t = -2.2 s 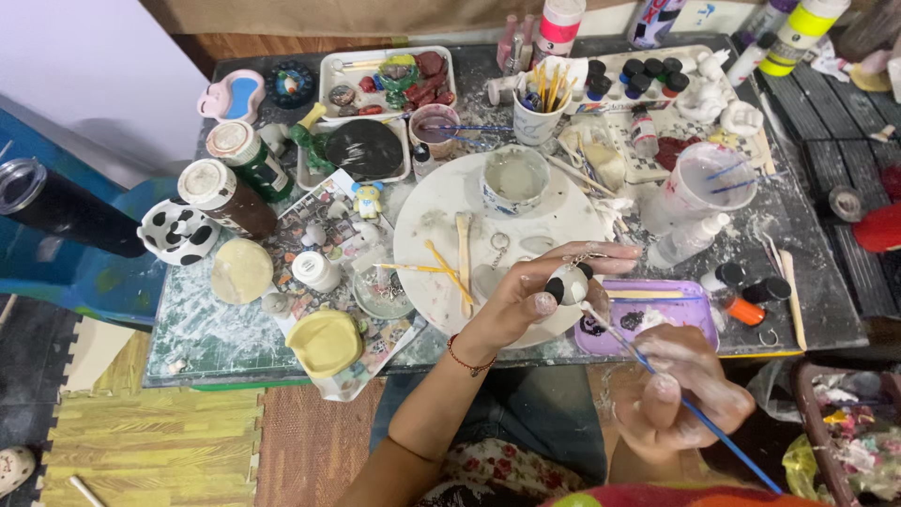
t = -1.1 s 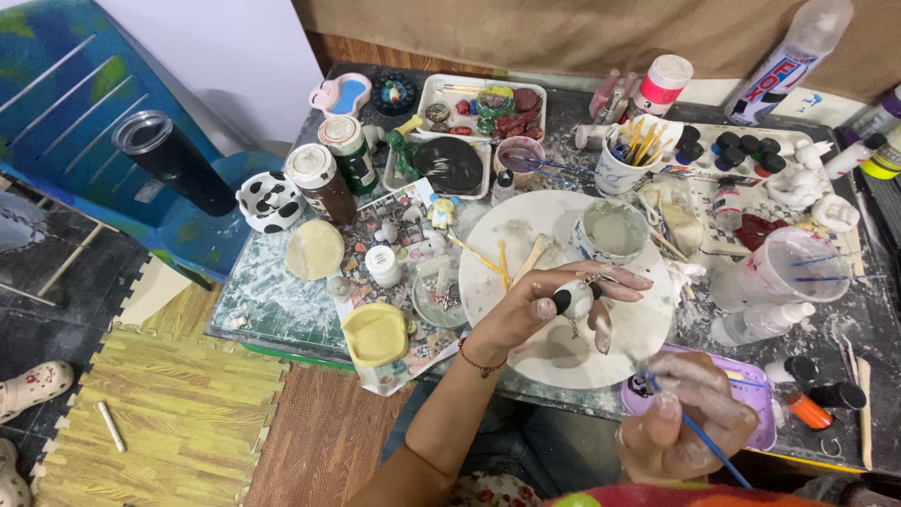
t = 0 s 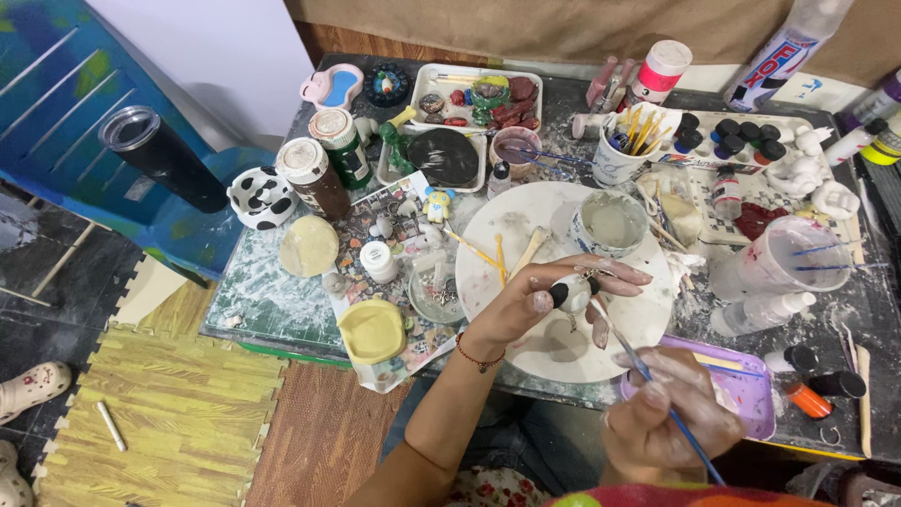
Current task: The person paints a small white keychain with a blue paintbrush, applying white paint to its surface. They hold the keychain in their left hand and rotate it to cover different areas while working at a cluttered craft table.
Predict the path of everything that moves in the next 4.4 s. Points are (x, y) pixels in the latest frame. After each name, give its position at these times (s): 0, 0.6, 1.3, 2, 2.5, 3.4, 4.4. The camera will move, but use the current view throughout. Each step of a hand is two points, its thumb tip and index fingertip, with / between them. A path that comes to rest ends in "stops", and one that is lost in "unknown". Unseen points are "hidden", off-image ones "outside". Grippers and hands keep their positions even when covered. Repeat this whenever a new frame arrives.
blue paintbrush: (659, 394) (652, 404) (668, 402) (639, 402) (641, 397) (631, 404) (651, 404)
left hand: (541, 293)/(621, 296) (549, 298)/(625, 294) (554, 303)/(626, 302) (549, 298)/(621, 302) (555, 304)/(620, 304) (557, 296)/(619, 291) (560, 300)/(608, 313)
right hand: (648, 390)/(649, 379) (615, 388)/(611, 376) (659, 388)/(643, 377) (624, 385)/(640, 382) (637, 390)/(658, 388) (618, 388)/(631, 383) (625, 386)/(644, 380)

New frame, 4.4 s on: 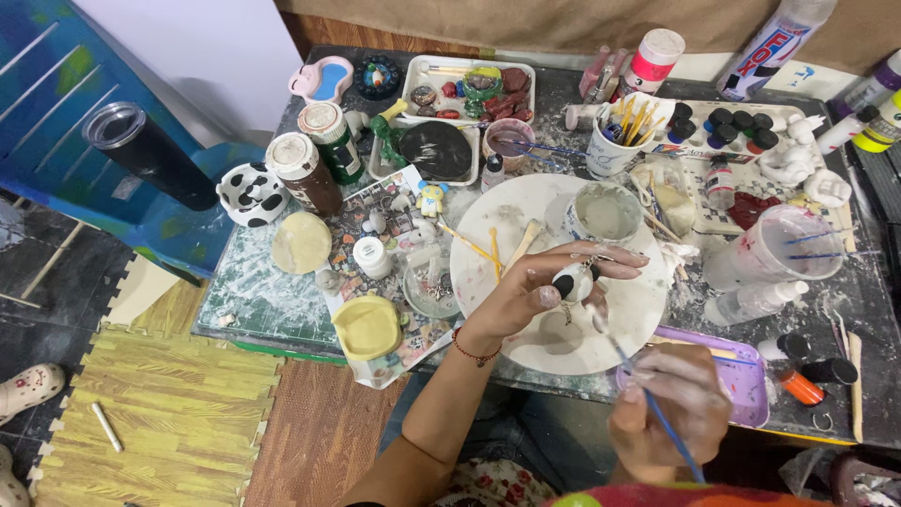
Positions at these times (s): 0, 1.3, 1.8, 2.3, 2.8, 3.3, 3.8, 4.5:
left hand: (556, 297)/(604, 308) (557, 298)/(617, 295) (553, 301)/(615, 293) (562, 302)/(612, 310) (561, 300)/(616, 305) (563, 291)/(608, 310) (566, 298)/(624, 289) (574, 302)/(626, 285)
right hand: (622, 381)/(641, 374) (632, 366)/(658, 366) (641, 368)/(656, 368) (631, 368)/(627, 375) (620, 372)/(632, 379) (625, 386)/(642, 390) (609, 375)/(625, 377) (618, 370)/(644, 371)

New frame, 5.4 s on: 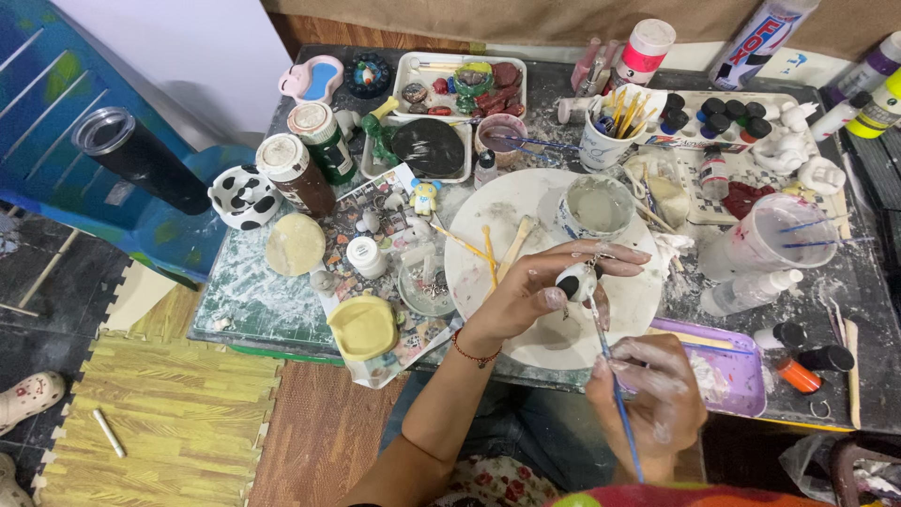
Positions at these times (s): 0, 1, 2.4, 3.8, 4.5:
round white and black keychain: (577, 283) (578, 270) (574, 284) (586, 290) (594, 296)
blue paintbrush: (617, 390) (607, 387) (629, 390) (605, 391) (678, 402)
left hand: (565, 297)/(619, 282) (564, 284)/(596, 314) (531, 276)/(627, 291) (545, 282)/(640, 290) (564, 301)/(645, 282)
right hand: (594, 359)/(622, 366) (582, 355)/(601, 361) (612, 364)/(647, 366) (595, 367)/(615, 373) (667, 381)/(697, 391)

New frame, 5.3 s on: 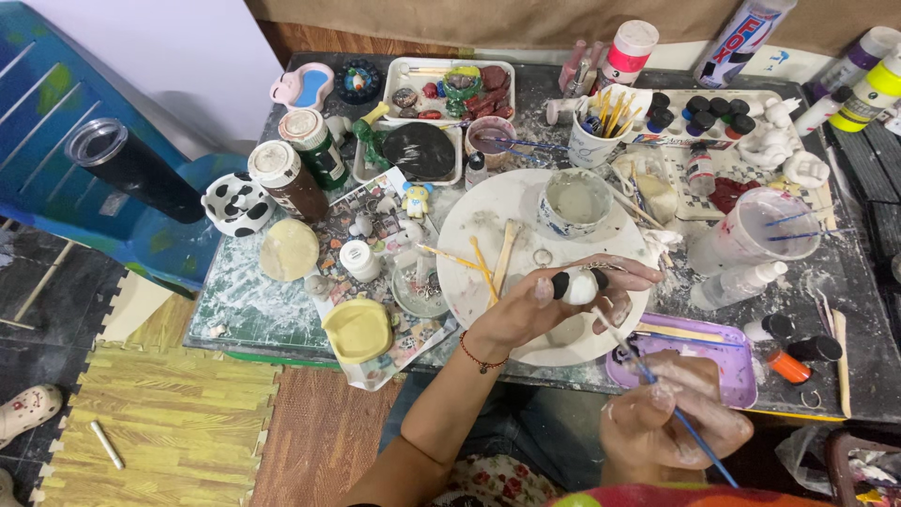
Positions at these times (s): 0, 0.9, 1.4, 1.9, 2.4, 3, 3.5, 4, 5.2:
round white and black keychain: (579, 286) (574, 293) (569, 271) (634, 303) (625, 311) (628, 326) (654, 373) (652, 395) (653, 393)
blue paintbrush: (666, 400) (653, 402) (718, 433) (692, 343) (685, 348) (723, 443) (769, 490) outside outside
left hand: (541, 275)/(635, 277) (538, 271)/(628, 296) (538, 269)/(616, 259) (633, 303)/(664, 292) (624, 308)/(656, 295) (607, 320)/(662, 315) (657, 406)/(685, 350) (659, 446)/(687, 371) (659, 439)/(684, 376)
right hand: (659, 385)/(687, 386) (651, 383)/(683, 383) (650, 433)/(671, 400) (686, 333)/(685, 334) (671, 336)/(667, 340) (731, 451)/(729, 439) (758, 495)/(808, 502) (737, 495)/(711, 466) outside

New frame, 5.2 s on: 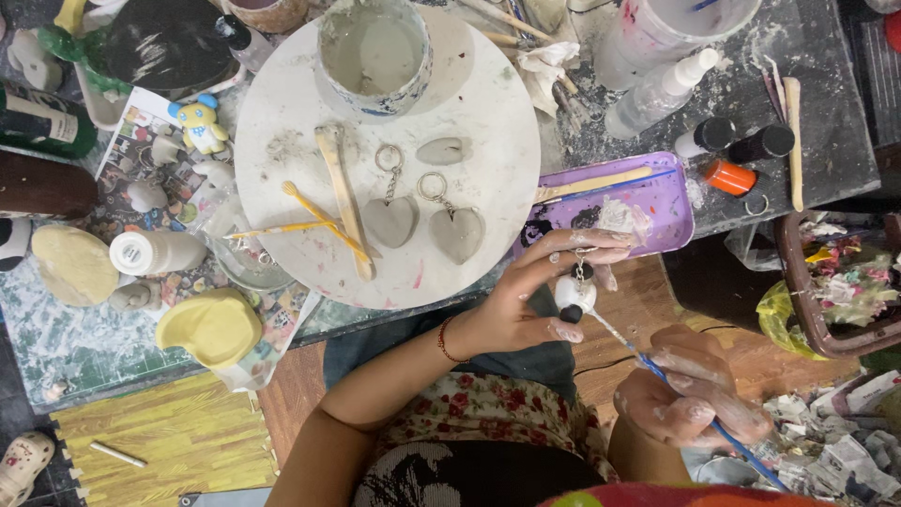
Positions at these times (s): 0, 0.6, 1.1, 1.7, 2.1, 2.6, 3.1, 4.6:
round white and black keychain: (574, 294) (579, 299) (578, 305) stops
blue paintbrush: (688, 403) (680, 408) (680, 419) (675, 415) (706, 420) (716, 415) (722, 428) (675, 420)
left hand: (585, 349)/(610, 261) (586, 352)/(612, 268) (584, 353)/(613, 272) (575, 346)/(605, 268) (586, 356)/(620, 277) (581, 356)/(615, 280) (560, 338)/(619, 302) (567, 338)/(608, 285)
right hand: (709, 403)/(704, 386) (684, 393)/(687, 375) (708, 437)/(708, 412) (720, 432)/(717, 398) (721, 413)/(716, 396) (722, 399)/(712, 381) (748, 421)/(765, 400) (693, 414)/(704, 404)

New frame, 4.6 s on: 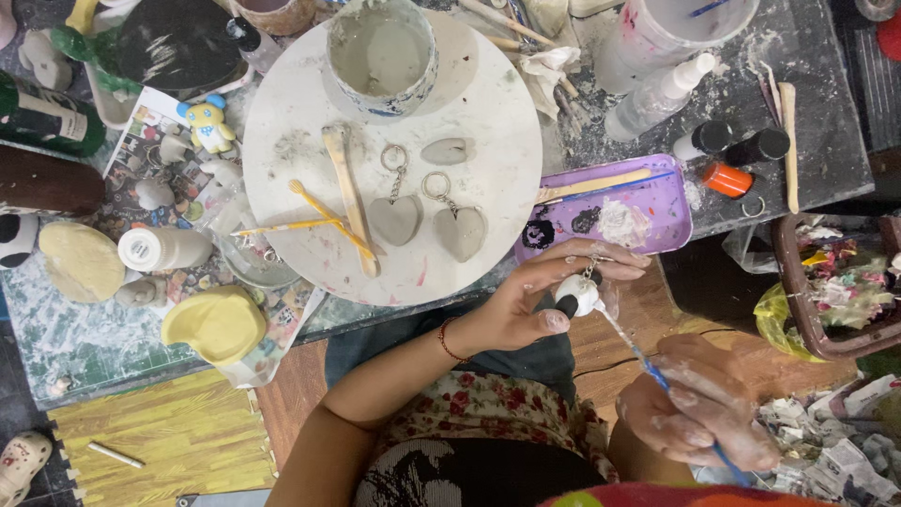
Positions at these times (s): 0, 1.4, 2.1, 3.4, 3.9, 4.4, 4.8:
round white and black keychain: (577, 296) (578, 294) (577, 283) (581, 267) stops
blue paintbrush: (676, 400) (660, 400) (653, 398) (670, 384) (683, 389) (673, 388) (682, 385)
left hand: (567, 328)/(606, 271) (577, 327)/(619, 276) (564, 301)/(617, 249) (576, 282)/(621, 256) (568, 279)/(618, 246) (560, 276)/(617, 239) (560, 278)/(614, 241)
right hand: (694, 392)/(704, 383) (663, 394)/(657, 377) (668, 413)/(658, 384) (699, 402)/(693, 381) (709, 368)/(699, 352) (679, 374)/(671, 360) (688, 388)/(676, 367)

